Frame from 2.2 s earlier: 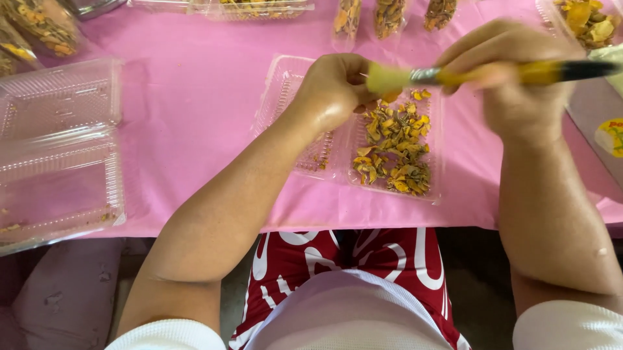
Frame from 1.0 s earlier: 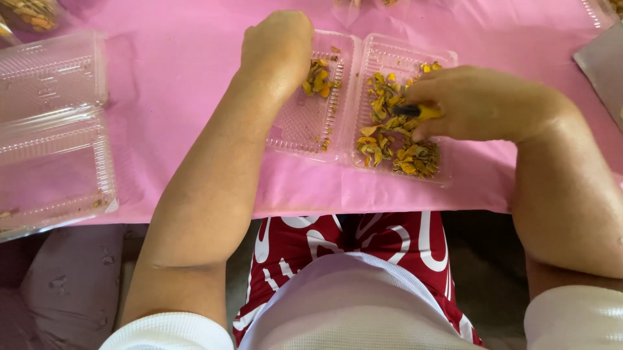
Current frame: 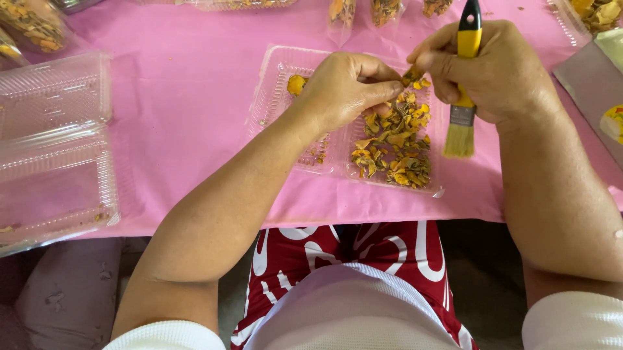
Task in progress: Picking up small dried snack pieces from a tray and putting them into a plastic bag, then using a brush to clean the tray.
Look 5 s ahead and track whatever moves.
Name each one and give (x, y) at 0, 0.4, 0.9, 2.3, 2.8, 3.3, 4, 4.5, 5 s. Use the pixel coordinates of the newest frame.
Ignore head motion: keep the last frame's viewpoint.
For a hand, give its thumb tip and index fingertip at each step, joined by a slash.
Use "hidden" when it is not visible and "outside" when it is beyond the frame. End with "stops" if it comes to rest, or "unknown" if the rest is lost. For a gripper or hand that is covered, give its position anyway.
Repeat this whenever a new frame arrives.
yellow-handled paintbrush: (466, 80) (497, 74) (509, 48) (502, 78) (520, 134) (415, 153) (509, 163) (498, 165) (489, 194)
dark brown dried snack piece: (412, 76) (401, 77) (387, 80) hidden hidden hidden hidden hidden hidden
small yellow dried snack piece: hidden hidden hidden hidden (385, 118) (316, 104) hidden hidden hidden
left hand: (403, 90)/(405, 88) (375, 97)/(374, 102) (370, 93)/(374, 98) (394, 99)/(388, 99) (383, 118)/(380, 126) (326, 89)/(327, 101) (363, 163)/(364, 164) (345, 140)/(361, 156) (391, 125)/(396, 134)
right hand: (419, 58)/(415, 65) (559, 97)/(491, 64) (523, 34)/(492, 52) (507, 25)/(478, 52) (576, 144)/(517, 126) (401, 200)/(394, 194) (496, 185)/(486, 183) (492, 182)/(482, 183) (492, 218)/(483, 212)

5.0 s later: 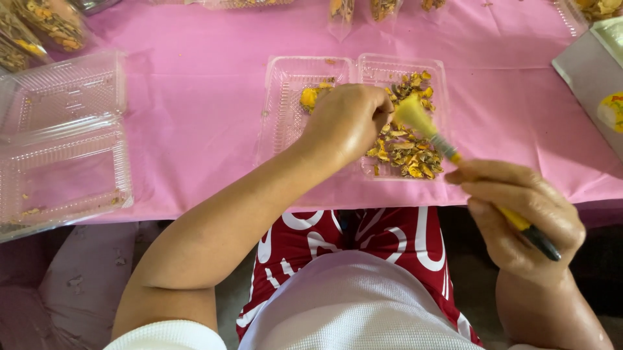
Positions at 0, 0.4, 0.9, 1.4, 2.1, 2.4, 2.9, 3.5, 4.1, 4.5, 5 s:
yellow-handled paintbrush: (472, 175) (460, 177) (502, 159) (522, 157) (522, 178) (524, 164) (484, 171) (476, 136) (460, 152) (463, 152) (560, 161)
orange dried snack piece: (389, 121) (391, 110) (362, 83) hidden hidden hidden hidden hidden hidden hidden hidden
long orange dried snack piece: hidden hidden hidden hidden hidden (411, 121) (406, 95) (321, 96) stops
small brown dried snack piece: hidden hidden hidden hidden hidden hidden hidden hidden (419, 133) (430, 129) (409, 115)
left hand: (386, 115)/(390, 123) (389, 118)/(395, 114) (349, 82)/(360, 91) (344, 122)/(355, 140) (394, 132)/(397, 143) (406, 132)/(406, 128) (399, 113)/(407, 92) (304, 95)/(295, 99) (416, 146)/(409, 140) (430, 133)/(408, 152) (389, 119)/(383, 144)
right hand: (474, 198)/(467, 193) (461, 193)/(454, 192) (510, 172)/(499, 162) (546, 180)/(537, 166) (528, 197)/(523, 182) (520, 171)/(521, 167) (503, 181)/(490, 167) (471, 165)/(437, 154) (431, 138)/(432, 131) (430, 138)/(435, 125) outside/(612, 162)

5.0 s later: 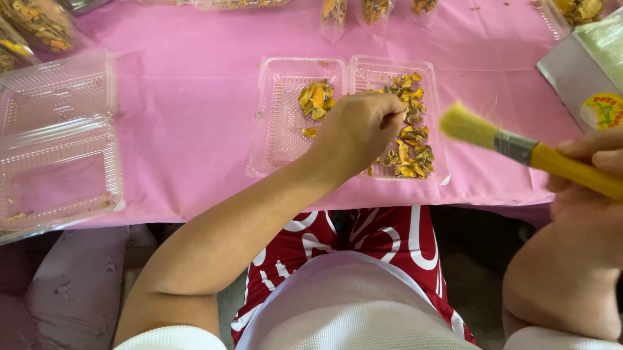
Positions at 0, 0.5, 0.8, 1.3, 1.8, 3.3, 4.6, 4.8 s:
yellow-handled paintbrush: (550, 159) (490, 159) (495, 152) (525, 150) (534, 160) (538, 165) (511, 131) (493, 147)
small brown dried snack piece: (405, 115) (404, 105) (403, 101) hidden hidden hidden hidden hidden
left hand: (385, 119)/(379, 144) (390, 111)/(393, 133) (395, 106)/(400, 113) (298, 91)/(312, 86) (350, 113)/(361, 133) (351, 113)/(367, 125) (381, 98)/(383, 104) (392, 107)/(394, 110)
right hand: outside/(600, 159) (500, 155)/(479, 153) (556, 138)/(517, 142) (599, 149)/(548, 146) (603, 159)/(557, 159) (598, 160)/(553, 164) (532, 121)/(519, 126) (500, 135)/(495, 146)

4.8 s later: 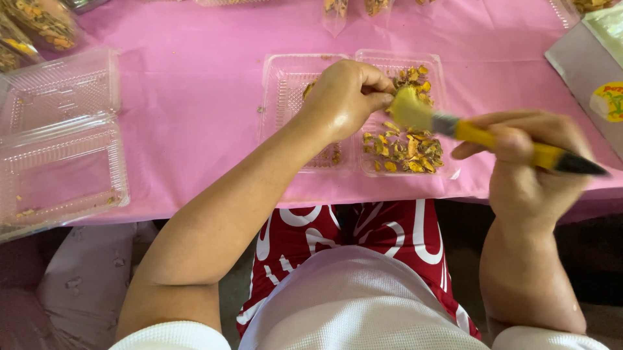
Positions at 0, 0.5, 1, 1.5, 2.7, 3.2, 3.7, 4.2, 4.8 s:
yellow-handled paintbrush: (496, 139) (530, 143) (542, 153) (520, 130) (544, 158) (496, 156) (507, 151) (555, 163) (557, 167)
left hand: (394, 100)/(396, 103) (312, 86)/(313, 96) (383, 102)/(378, 124) (392, 101)/(389, 112) (395, 132)/(391, 150) (405, 113)/(412, 113) (392, 94)/(395, 98) (298, 84)/(326, 95) (399, 149)/(397, 136)
right hand: (504, 126)/(499, 138) (544, 121)/(529, 136) (563, 136)/(559, 151) (534, 116)/(530, 129) (556, 143)/(549, 152) (505, 148)/(500, 153) (507, 137)/(502, 150) (567, 142)/(554, 152) (574, 151)/(566, 162)

